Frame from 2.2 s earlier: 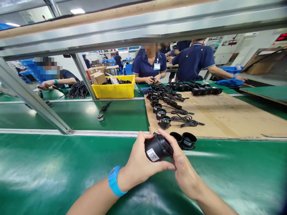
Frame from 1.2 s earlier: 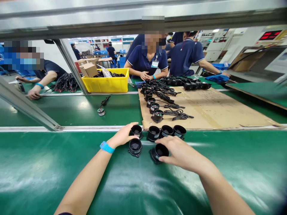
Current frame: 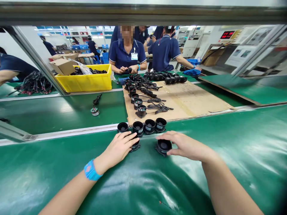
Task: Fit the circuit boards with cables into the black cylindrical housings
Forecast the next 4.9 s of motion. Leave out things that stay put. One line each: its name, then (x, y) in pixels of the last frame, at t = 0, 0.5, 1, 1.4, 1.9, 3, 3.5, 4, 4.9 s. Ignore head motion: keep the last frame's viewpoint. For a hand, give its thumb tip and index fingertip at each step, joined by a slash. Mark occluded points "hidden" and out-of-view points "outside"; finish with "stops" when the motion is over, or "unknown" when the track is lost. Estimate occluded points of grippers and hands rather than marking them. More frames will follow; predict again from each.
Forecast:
black cylindrical housing with white label: (134, 144) (134, 145) (134, 145) (134, 145) (134, 145) (134, 145) (134, 175) (134, 176) (133, 179)
wider black cylindrical housing: (164, 146) (168, 142) stops
round circuit board with black cable: (95, 111) (99, 111) (92, 129) (120, 202) (134, 184) (138, 185) (139, 169) (135, 173) (135, 177)
left hand: (131, 149)/(140, 140) (105, 113)/(95, 107) (93, 130)/(92, 124) outside/(128, 179) (138, 198)/(137, 174) (140, 163)/(129, 137) (142, 194)/(137, 156) (143, 197)/(141, 164) (141, 192)/(141, 167)
right hand: (165, 151)/(156, 140) (148, 169)/(152, 171) (143, 171)/(140, 167) (133, 195)/(132, 183) (144, 189)/(140, 178) (143, 191)/(138, 175) (145, 175)/(144, 160) (141, 181)/(139, 169) (141, 183)/(139, 172)

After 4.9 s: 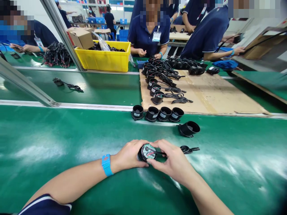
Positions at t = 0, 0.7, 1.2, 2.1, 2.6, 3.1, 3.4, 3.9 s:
black cylindrical housing with white label: (146, 153) (141, 142) (141, 142) (142, 142) (142, 143) (141, 146) (144, 149) (141, 147)
round circuit board with black cable: (148, 152) (141, 141) (140, 141) (141, 142) (142, 142) (140, 145) (143, 150) (141, 147)
left hand: (147, 166)/(150, 146) (142, 156)/(144, 136) (143, 159)/(143, 137) (146, 159)/(144, 138) (144, 153)/(143, 134) (144, 158)/(142, 138) (144, 152)/(144, 137) (144, 164)/(143, 141)
right hand: (150, 158)/(150, 149) (161, 163)/(158, 135) (166, 147)/(164, 148) (161, 144)/(161, 143) (163, 142)/(162, 141) (162, 146)/(163, 145) (162, 153)/(164, 153) (156, 157)/(157, 144)

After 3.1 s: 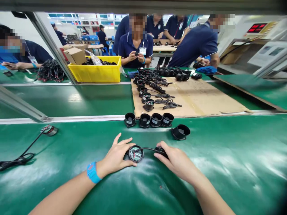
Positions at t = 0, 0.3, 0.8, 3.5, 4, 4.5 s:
black cylindrical housing with white label: (135, 154) (138, 159) (136, 156) (176, 90) stops
round circuit board with black cable: (135, 153) (137, 158) (136, 155) (178, 89) stops
round circuit board with black cable: (48, 130) (48, 130) (48, 130) (81, 144) (135, 177) (134, 175)
left hand: (139, 168)/(137, 146) (137, 161)/(136, 145) (139, 174)/(137, 149) (90, 143)/(89, 136) (136, 193)/(137, 162) (136, 190)/(135, 160)
right hand: (156, 152)/(157, 151) (156, 160)/(158, 159) (151, 165)/(151, 151) unknown

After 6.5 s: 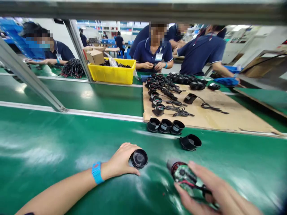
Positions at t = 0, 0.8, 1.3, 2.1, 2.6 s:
black cylindrical housing with white label: (139, 159) (136, 161) (140, 163) (142, 167) (142, 165)
round circuit board with black cable: (184, 177) (145, 161) (144, 164) (143, 167) (143, 162)
left hand: (142, 176)/(142, 151) (144, 179)/(145, 156) (143, 182)/(145, 156) (133, 149)/(134, 136) (132, 151)/(133, 136)
right hand: (179, 178)/(184, 166) (146, 167)/(147, 155) (142, 173)/(145, 159) (139, 186)/(143, 153) (138, 173)/(142, 151)

